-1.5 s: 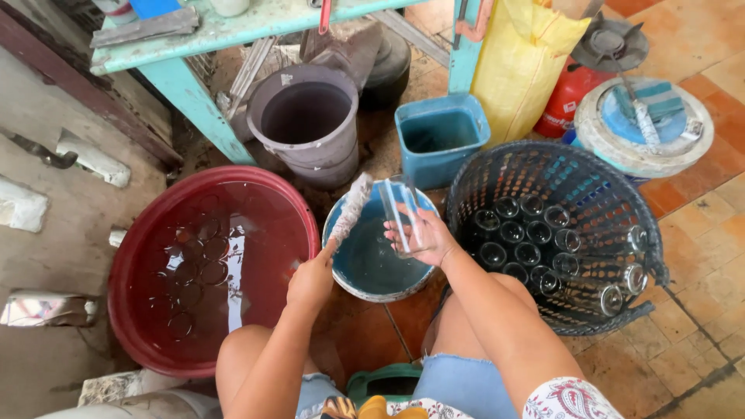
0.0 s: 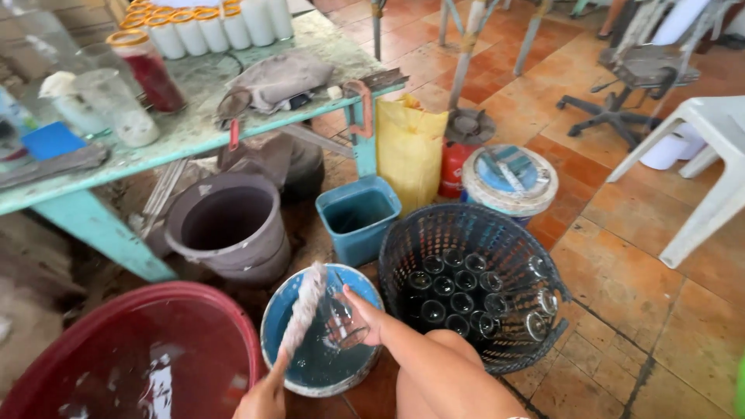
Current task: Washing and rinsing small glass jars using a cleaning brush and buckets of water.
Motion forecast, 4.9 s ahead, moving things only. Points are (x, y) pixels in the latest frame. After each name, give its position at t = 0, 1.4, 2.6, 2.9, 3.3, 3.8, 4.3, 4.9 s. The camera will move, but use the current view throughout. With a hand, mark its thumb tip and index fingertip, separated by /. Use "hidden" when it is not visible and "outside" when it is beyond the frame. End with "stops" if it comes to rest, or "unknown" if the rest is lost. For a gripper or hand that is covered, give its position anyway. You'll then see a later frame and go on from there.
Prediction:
cloth-wrapped bottle brush: (299, 319) (300, 349) (290, 313) (304, 348) (311, 353) (290, 334) (289, 334) (309, 344)
clear glass jar: (341, 317) (338, 298) (339, 315) (342, 306) (349, 312) (338, 302) (335, 310) (341, 308)
left hand: (275, 380)/(282, 345) (290, 371)/(294, 362) (277, 372)/(283, 341) (295, 372)/(300, 364) outside/(295, 392) (275, 407)/(279, 371) (276, 403)/(278, 370) outside/(295, 381)
right hand: (344, 285)/(330, 302) (350, 284)/(331, 293) (340, 294)/(331, 301) (347, 291)/(332, 300) (351, 285)/(348, 294) (345, 288)/(336, 290) (344, 295)/(323, 294) (348, 291)/(331, 293)

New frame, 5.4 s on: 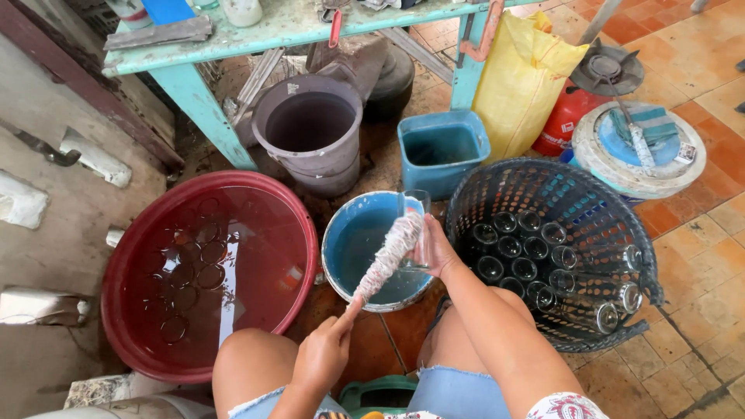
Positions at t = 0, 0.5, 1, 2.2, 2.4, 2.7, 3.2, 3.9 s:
cloth-wrapped bottle brush: (383, 265) (383, 265) (375, 259) (377, 269) (384, 283) (373, 293) (323, 255) (309, 257)
clear glass jar: (416, 230) (417, 229) (414, 235) (423, 229) (418, 232) (421, 230) (393, 233) (377, 243)
left hand: (344, 327)/(358, 293) (342, 327)/(357, 292) (338, 317)/(350, 285) (342, 335)/(353, 301) (335, 345)/(359, 311) (330, 343)/(346, 314) (301, 304)/(308, 280) (269, 300)/(279, 279)
right hand: (424, 214)/(403, 211) (426, 214)/(405, 213) (424, 217)/(405, 216) (438, 207)/(409, 213) (438, 208)/(404, 216) (440, 208)/(413, 219) (391, 258)/(407, 222) (378, 268)/(380, 231)

